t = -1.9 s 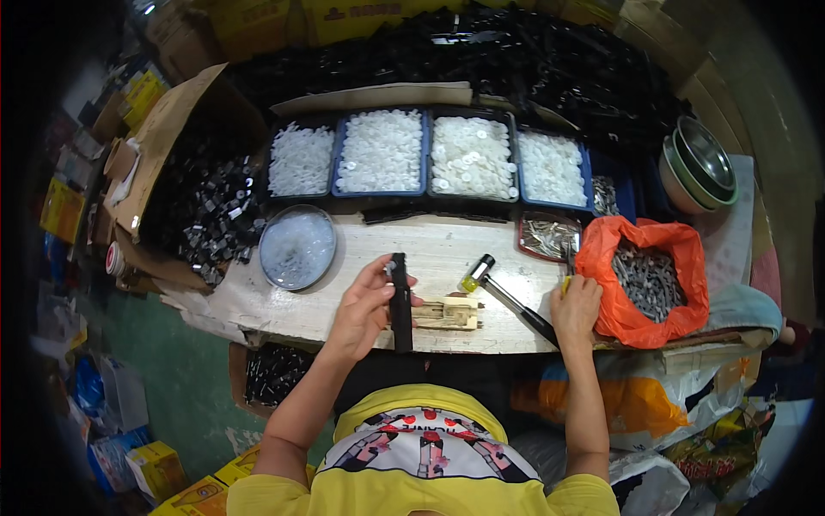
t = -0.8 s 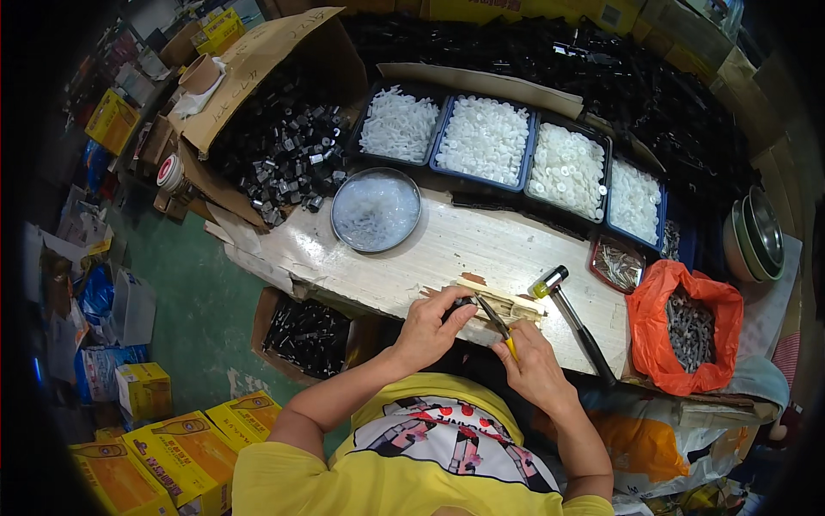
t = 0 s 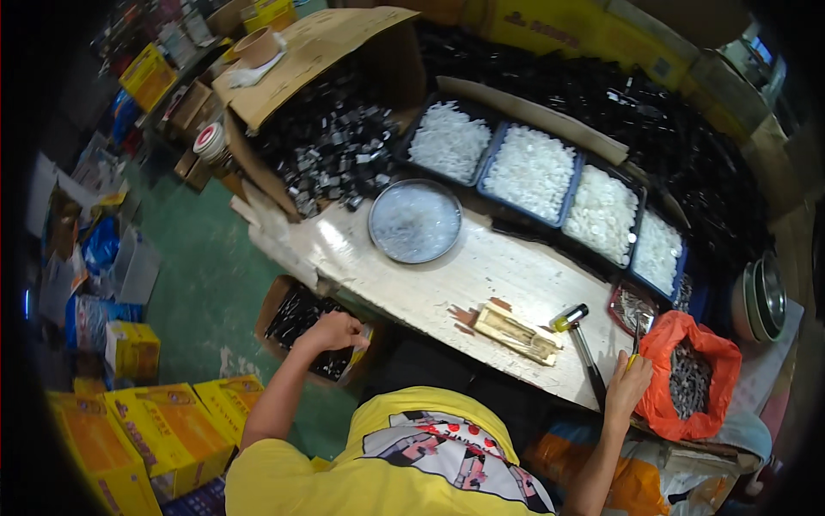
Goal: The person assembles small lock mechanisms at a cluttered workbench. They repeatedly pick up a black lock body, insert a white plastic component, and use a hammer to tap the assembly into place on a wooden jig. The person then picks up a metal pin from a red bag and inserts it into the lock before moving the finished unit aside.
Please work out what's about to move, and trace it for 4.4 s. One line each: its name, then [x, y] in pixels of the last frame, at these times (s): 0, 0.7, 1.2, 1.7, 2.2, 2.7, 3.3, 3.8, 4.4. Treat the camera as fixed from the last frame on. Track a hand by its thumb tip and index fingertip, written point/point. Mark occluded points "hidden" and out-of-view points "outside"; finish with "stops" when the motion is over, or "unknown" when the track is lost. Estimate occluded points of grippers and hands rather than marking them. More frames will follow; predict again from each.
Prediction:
black lock body: hidden [508, 229] [512, 331] [509, 329] [512, 330] [521, 334] stops
small silver motor: hidden hidden [349, 233] [432, 282] [496, 321] stops
small white plastic gear: hidden hidden hidden hidden hidden hidden [524, 170] [529, 221] [531, 301]
left hand: [362, 343]/[360, 332] [349, 220]/[337, 205] [351, 237]/[347, 226] [427, 278]/[430, 273] [492, 314]/[496, 310] [525, 224]/[517, 214] [528, 177]/[528, 169] [520, 173]/[520, 159] [524, 291]/[532, 289]
right hand: [620, 356]/[629, 362] [526, 257]/[518, 242] [532, 351]/[523, 337] [521, 351]/[514, 336] [524, 349]/[516, 333] [614, 311]/[617, 307] [627, 308]/[626, 306] [632, 309]/[633, 308] [557, 316]/[561, 316]

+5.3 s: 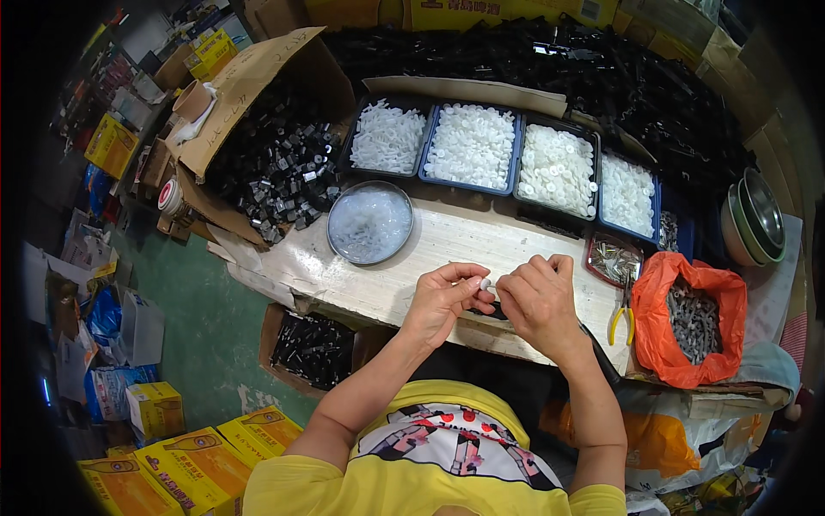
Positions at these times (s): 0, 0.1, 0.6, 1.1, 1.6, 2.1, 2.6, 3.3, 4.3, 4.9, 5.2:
small white plastic gear: [485, 284] [484, 284] [486, 287] [480, 287] [480, 305] hidden hidden hidden hidden hidden hidden
small white plastic gear: hidden hidden hidden hidden hidden hidden hidden [563, 183] [519, 298] [512, 298] [503, 296]
left hand: [478, 280]/[485, 271] [477, 279]/[485, 271] [479, 283]/[487, 274] [477, 295]/[485, 277] [468, 305]/[477, 289] [476, 307]/[474, 295] [549, 234]/[545, 225] [562, 185]/[563, 182] [508, 301]/[513, 295] [502, 308]/[507, 300] [493, 306]/[498, 297]
right hand: [505, 291]/[506, 289] [505, 291]/[506, 289] [497, 291]/[498, 287] [487, 291]/[491, 287] [490, 306]/[489, 302] [494, 307]/[495, 301] [614, 273]/[619, 265] [614, 267]/[612, 261] [528, 278]/[532, 270] [515, 289]/[519, 282] [507, 297]/[508, 290]

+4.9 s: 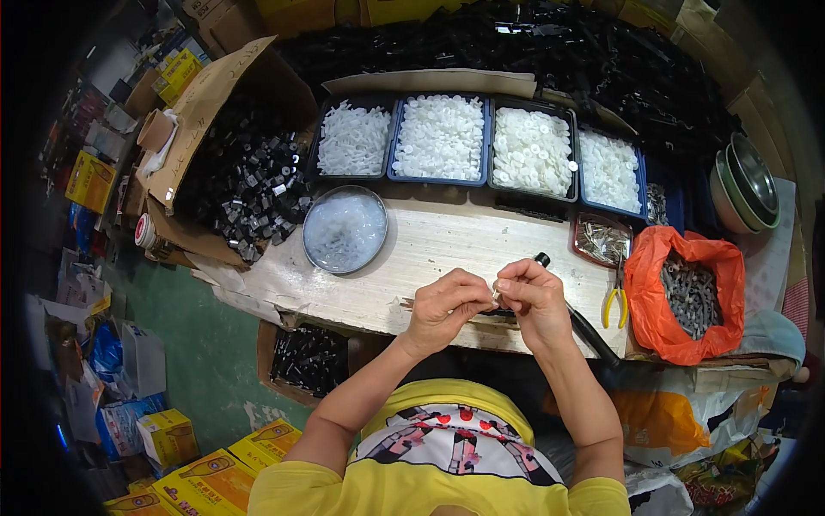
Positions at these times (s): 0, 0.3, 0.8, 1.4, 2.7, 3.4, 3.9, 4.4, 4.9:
small white plastic gear: [496, 293] [487, 292] [481, 304] hidden hidden hidden hidden hidden hidden
small white plastic gear: hidden hidden hidden hidden hidden [550, 252] [525, 269] [501, 279] [481, 304]
thin metal pin: hidden hidden hidden hidden hidden [562, 249] [528, 266] [502, 276] hidden
left hand: [487, 304]/[491, 296] [478, 302]/[482, 293] [469, 309]/[471, 291] [470, 315]/[472, 301] [589, 186]/[592, 173] [543, 248]/[550, 241] [513, 268]/[518, 261] [492, 284]/[495, 276] [472, 312]/[469, 307]
right hand: [499, 283]/[503, 275] [492, 292]/[492, 285] [490, 310]/[490, 304] [486, 319]/[480, 310] [593, 245]/[590, 237] [575, 247]/[571, 244] [538, 259]/[530, 261] [511, 287]/[511, 278] [490, 313]/[492, 306]

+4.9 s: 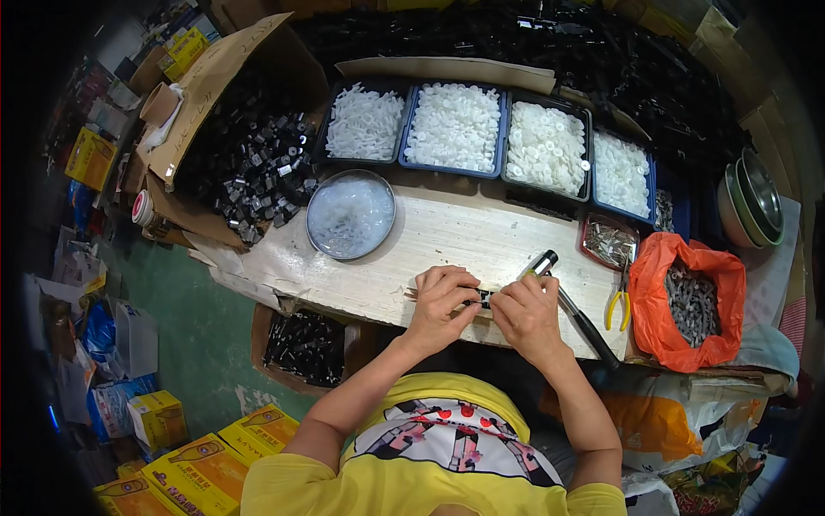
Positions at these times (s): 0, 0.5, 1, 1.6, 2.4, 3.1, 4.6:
grey toothed strip: hidden hidden hidden hidden hidden [647, 273] [512, 306]
left hand: [476, 306]/[474, 300] [475, 305]/[476, 298] [484, 308]/[487, 300] [390, 131]/[381, 126] [333, 197]/[329, 191] [333, 227]/[335, 227] [476, 306]/[478, 284]
right hand: [495, 308]/[497, 301] [508, 304]/[507, 298] [674, 305]/[683, 293] [673, 303]/[681, 292] [688, 303]/[694, 292] [650, 280]/[649, 264] [534, 307]/[532, 307]

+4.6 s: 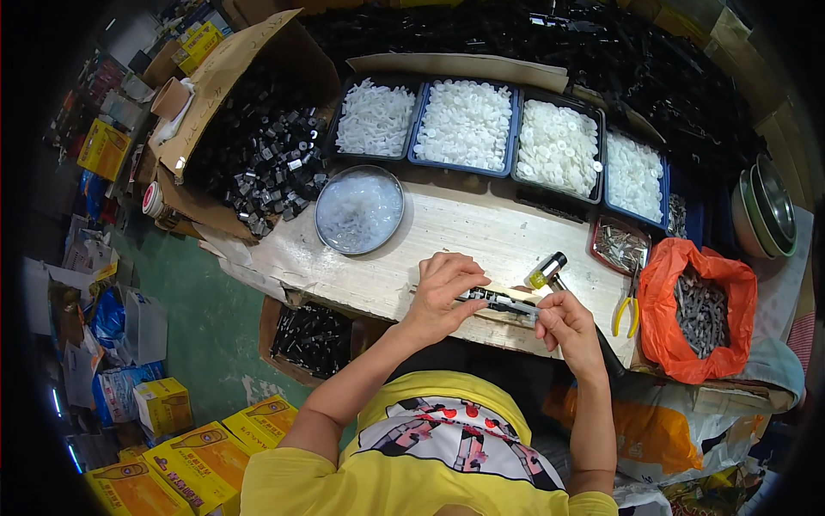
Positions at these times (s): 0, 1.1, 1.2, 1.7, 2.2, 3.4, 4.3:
yellow-tipped hammer: [569, 297] [569, 297] [569, 297] [569, 297] [569, 297] [578, 310] [565, 361]
black plastic lock cover: hidden hidden hidden [579, 70] [618, 59] [500, 302] [495, 300]
left hand: [482, 305]/[485, 283] [485, 309]/[485, 306] [485, 309]/[485, 306] [486, 316]/[487, 311] [486, 315]/[486, 311] [468, 306]/[489, 294] [459, 310]/[491, 297]
right hand: [541, 309]/[539, 310] [526, 308]/[537, 310] [524, 307]/[535, 307] [574, 85]/[565, 79] [627, 43]/[627, 40] [562, 297]/[570, 287] [531, 333]/[541, 332]

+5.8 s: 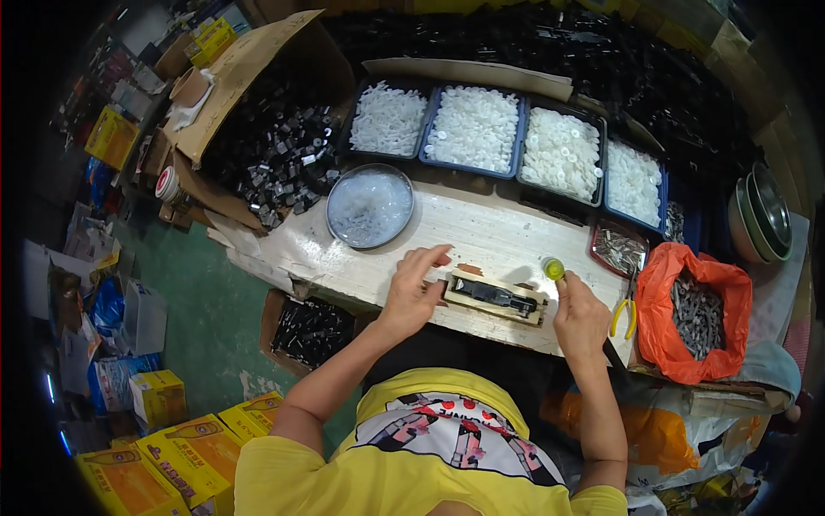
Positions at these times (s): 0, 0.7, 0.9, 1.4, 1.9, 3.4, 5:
yellow-handled pliers: [627, 304] [630, 304] [570, 320] [512, 315] [523, 308] [627, 297] [627, 297]
black lock body: [494, 295] [472, 286] [472, 282] [469, 296] [420, 295] hidden hidden
black lock body: hidden hidden hidden hidden hidden [519, 251] [483, 293]
black plastic lock cover: [494, 293] [472, 283] [472, 279] [469, 295] [421, 294] hidden hidden
small silver motor: hidden hidden hidden hidden hidden [291, 238] [465, 287]
left hand: [439, 289]/[450, 247] [480, 259]/[488, 242] [480, 282]/[487, 269] [484, 302]/[481, 288] [438, 287]/[440, 283] [298, 236]/[293, 229] [468, 283]/[461, 280]
right hand: [557, 286]/[561, 276] [618, 306]/[626, 309] [553, 318]/[564, 312] [506, 334]/[517, 322] [517, 316]/[526, 303] [531, 256]/[523, 248] [505, 315]/[495, 303]

